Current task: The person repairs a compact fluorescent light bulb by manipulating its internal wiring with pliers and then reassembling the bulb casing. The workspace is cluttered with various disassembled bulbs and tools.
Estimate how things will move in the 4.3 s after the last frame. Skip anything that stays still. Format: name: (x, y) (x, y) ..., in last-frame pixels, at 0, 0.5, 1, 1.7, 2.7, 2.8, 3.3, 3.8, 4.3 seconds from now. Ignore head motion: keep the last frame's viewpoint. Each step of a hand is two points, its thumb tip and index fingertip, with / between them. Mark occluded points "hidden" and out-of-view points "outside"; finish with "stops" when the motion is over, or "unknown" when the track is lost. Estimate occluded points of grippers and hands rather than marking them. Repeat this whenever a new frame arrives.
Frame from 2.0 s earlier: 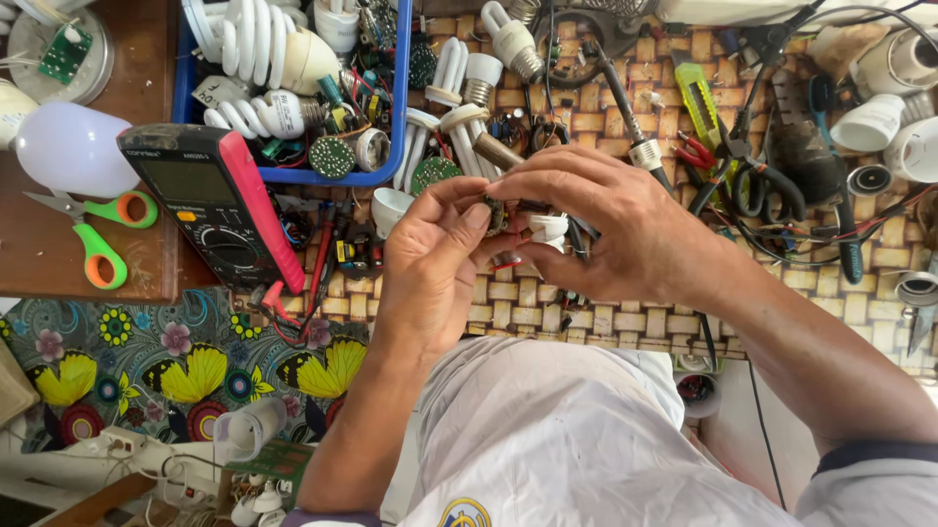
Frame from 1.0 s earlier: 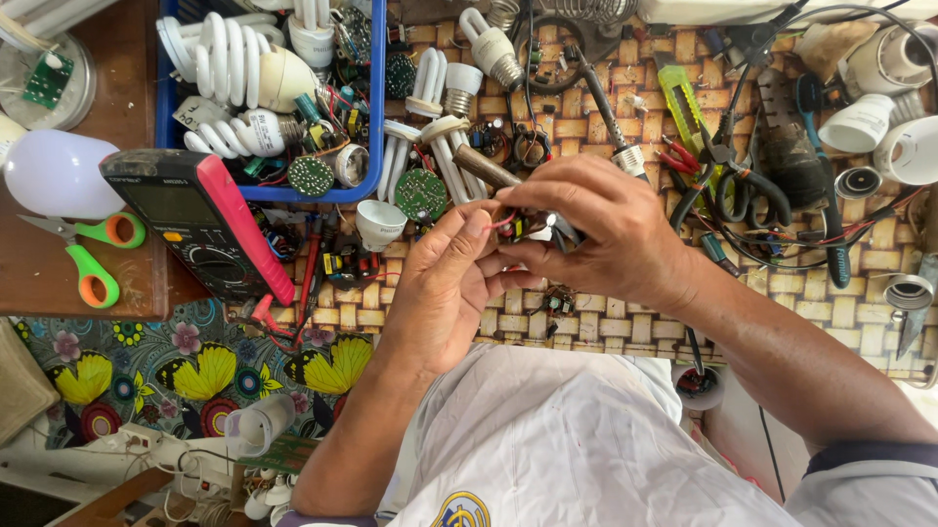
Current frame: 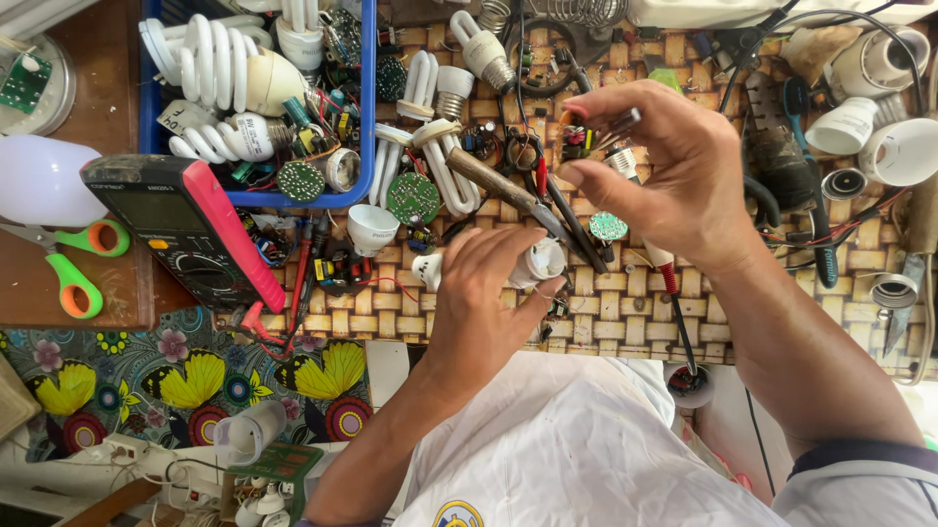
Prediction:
small round circuit board with red wire: (576, 141) (584, 154) (503, 298) (504, 240) (500, 256) (500, 257) (496, 253) (493, 254) (480, 253)
small white spiral bulb tube with collar: (533, 262) (462, 221) (420, 214) (463, 250) (459, 264) stops
left hand: (560, 276)/(538, 238) (498, 241)/(459, 185) (470, 221)/(390, 202) (493, 286)/(473, 211) (507, 300)/(482, 228) (507, 300)/(489, 227) (490, 290)/(480, 223) (487, 282)/(476, 231) (471, 281)/(462, 228)
right hand: (558, 168)/(574, 116) (572, 185)/(575, 118) (509, 330)/(481, 277) (509, 269)/(506, 216) (513, 287)/(513, 232) (513, 289)/(513, 237) (512, 285)/(509, 232) (507, 288)/(500, 234) (519, 269)/(504, 229)

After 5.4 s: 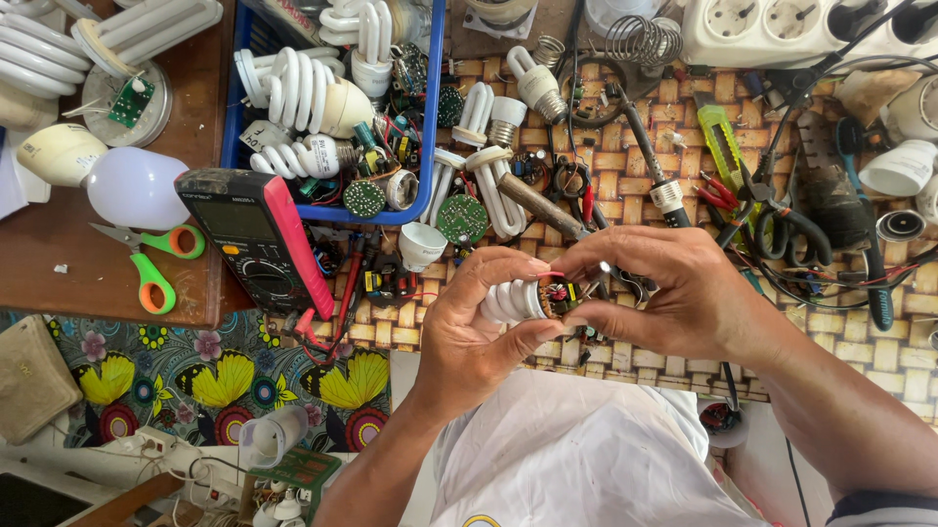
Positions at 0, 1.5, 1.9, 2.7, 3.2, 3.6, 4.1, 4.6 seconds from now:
small round circuit board with red wire: (557, 296) (540, 289) (531, 286) (552, 297) (537, 286) (528, 294) (494, 281) (486, 277)
small white spiral bulb tube with collar: (511, 302) (506, 293) (507, 293) (514, 305) (503, 298) (489, 302) (484, 291) (472, 288)
left hand: (552, 327)/(538, 276) (536, 318)/(531, 267) (520, 314)/(532, 267) (552, 324)/(536, 269) (545, 308)/(520, 271) (527, 322)/(510, 276) (483, 309)/(495, 266) (478, 303)/(475, 260)
right hand: (571, 321)/(559, 271) (568, 318)/(557, 264) (567, 312)/(566, 268) (569, 323)/(560, 273) (595, 273)/(573, 232) (608, 250)/(591, 233) (618, 226)/(607, 223) (636, 209)/(623, 198)

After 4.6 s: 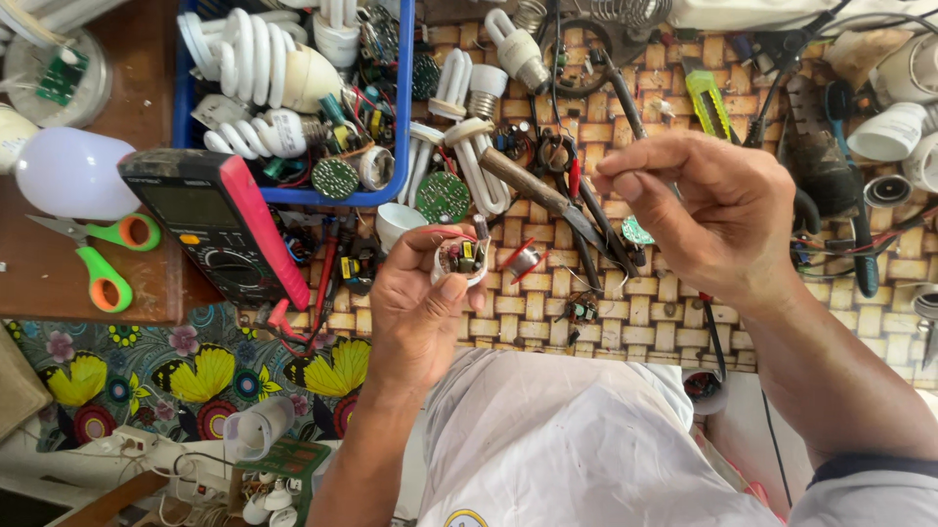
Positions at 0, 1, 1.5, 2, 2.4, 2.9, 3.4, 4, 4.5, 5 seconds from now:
small round circuit board with red wire: (465, 256) (575, 228) (671, 259) (666, 272) (643, 276) (603, 279) (585, 273) (577, 272) (581, 274) (593, 258)
small white spiral bulb tube with collar: (450, 268) (543, 247) (629, 270) (632, 288) (615, 293) (575, 296) (548, 288) (547, 288) (550, 289) (567, 279)
needle-nose pliers with black and orange handles: (797, 199) (797, 199) (797, 199) (785, 177) (894, 145) (729, 208) (641, 269) (623, 273) (627, 275) (651, 269)
left hand: (457, 283)/(452, 238) (577, 254)/(558, 211) (670, 285)/(653, 234) (668, 294)/(653, 262) (644, 299)/(630, 265) (609, 298)/(587, 263) (587, 300)/(570, 258) (580, 295)/(558, 255) (581, 298)/(564, 254) (596, 280)/(578, 246)
right hand: (621, 176)/(607, 165) (763, 139)/(776, 168) (725, 189)/(764, 197) (729, 199)/(765, 197) (907, 170)/(909, 168) (766, 236)/(760, 233) (662, 298)/(680, 289) (644, 300)/(659, 288) (642, 300)/(657, 288) (654, 292)/(682, 294)

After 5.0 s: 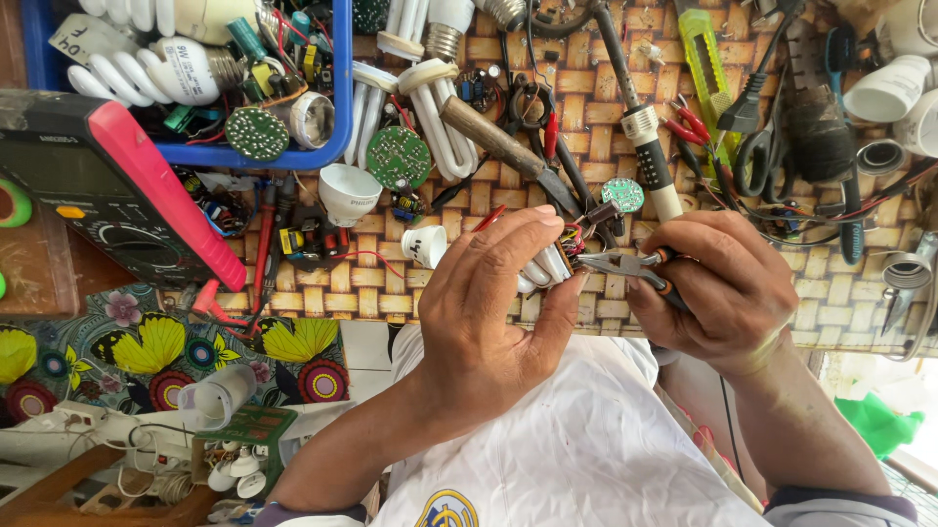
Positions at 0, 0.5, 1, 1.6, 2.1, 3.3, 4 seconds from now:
small round circuit board with red wire: (572, 243) (575, 196) (579, 13) (580, 14) (584, 20) (583, 30) (588, 36)
small white spiral bulb tube with collar: (541, 268) (542, 220) (538, 33) (546, 37) (546, 38) (551, 50) (559, 58)
needle-nose pliers with black and orange handles: (645, 266) (644, 234) (652, 60) (650, 69) (646, 83) (641, 98) (650, 93)
left hand: (574, 268)/(555, 229) (573, 224)/(558, 183) (578, 61)/outside (575, 54)/outside (579, 55)/outside (579, 63)/(576, 11) (582, 64)/(582, 19)
right hand: (636, 276)/(664, 275) (650, 248)/(687, 254) (650, 72)/(697, 99) (651, 81)/(697, 106) (641, 97)/(687, 111) (652, 117)/(686, 132) (653, 103)/(696, 108)

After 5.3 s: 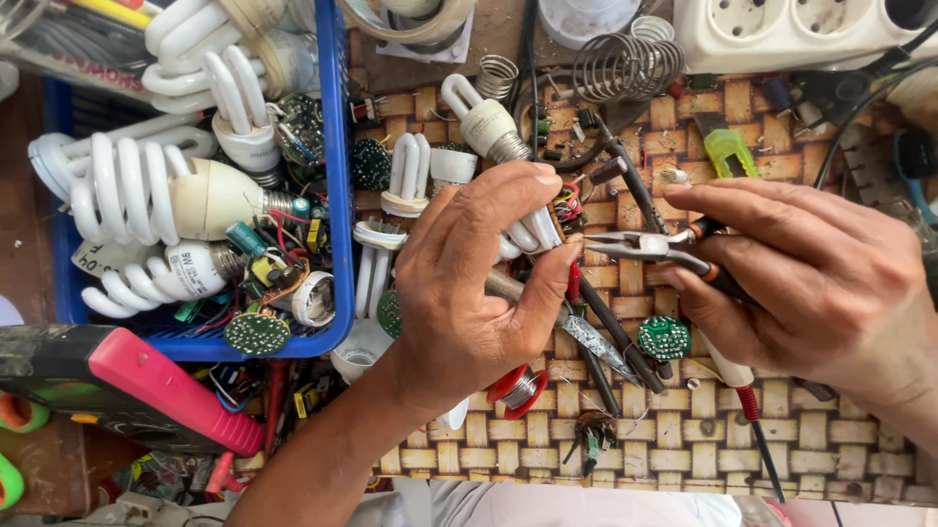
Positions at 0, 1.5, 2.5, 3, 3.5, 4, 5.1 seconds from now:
small round circuit board with red wire: (567, 211) (574, 214) (585, 211) (581, 205) (585, 212) stops
small white spiral bulb tube with collar: (528, 234) (533, 235) (546, 235) (544, 230) (550, 235) (558, 244) (550, 239)
needle-nose pliers with black and orange handles: (676, 247) (681, 248) (682, 249) (676, 252) (681, 241) (690, 263) (688, 244)
left hand: (573, 239)/(552, 189) (575, 244)/(553, 190) (589, 242)/(567, 191) (586, 240)/(561, 183) (595, 244)/(569, 192) (597, 248)/(570, 194) (589, 244)/(573, 195)
right hand: (670, 272)/(689, 253) (679, 273)/(702, 257) (675, 276)/(737, 285) (670, 269)/(722, 282) (680, 261)/(736, 263) (677, 272)/(765, 310) (691, 264)/(743, 255)

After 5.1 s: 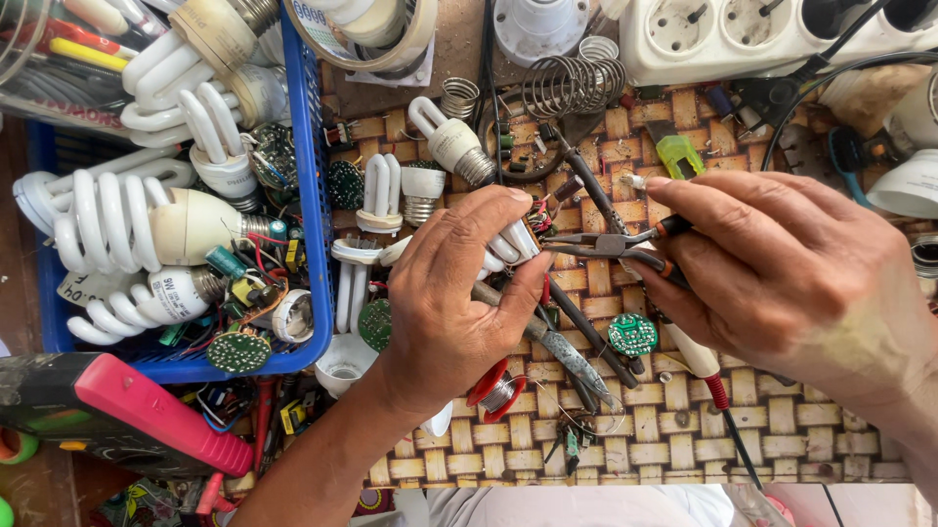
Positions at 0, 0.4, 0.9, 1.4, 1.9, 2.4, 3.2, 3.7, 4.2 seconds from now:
small round circuit board with red wire: (538, 221) (543, 224) (565, 247) (552, 251) (541, 233) (550, 235) (559, 246) (544, 234) (551, 240)
small white spiral bulb tube with collar: (506, 247) (515, 250) (536, 267) (506, 271) (498, 256) (507, 258) (532, 266) (505, 258) (520, 263)
needle-nose pliers with black and orange handles: (635, 246) (635, 255) (659, 276) (630, 300) (649, 251) (641, 253) (653, 275) (644, 239) (644, 242)
left hand: (543, 250)/(522, 206) (547, 250)/(526, 206) (564, 264)/(554, 227) (557, 287)/(536, 233) (550, 262)/(519, 211) (555, 265)/(529, 215) (564, 266)/(549, 233) (557, 256)/(525, 209) (563, 257)/(535, 223)
right hand: (638, 264)/(685, 253) (627, 280)/(689, 258) (651, 307)/(669, 282) (646, 301)/(714, 364) (643, 267)/(666, 245) (635, 272)/(685, 246) (638, 301)/(655, 334) (637, 263)/(671, 248) (637, 258)/(669, 246)

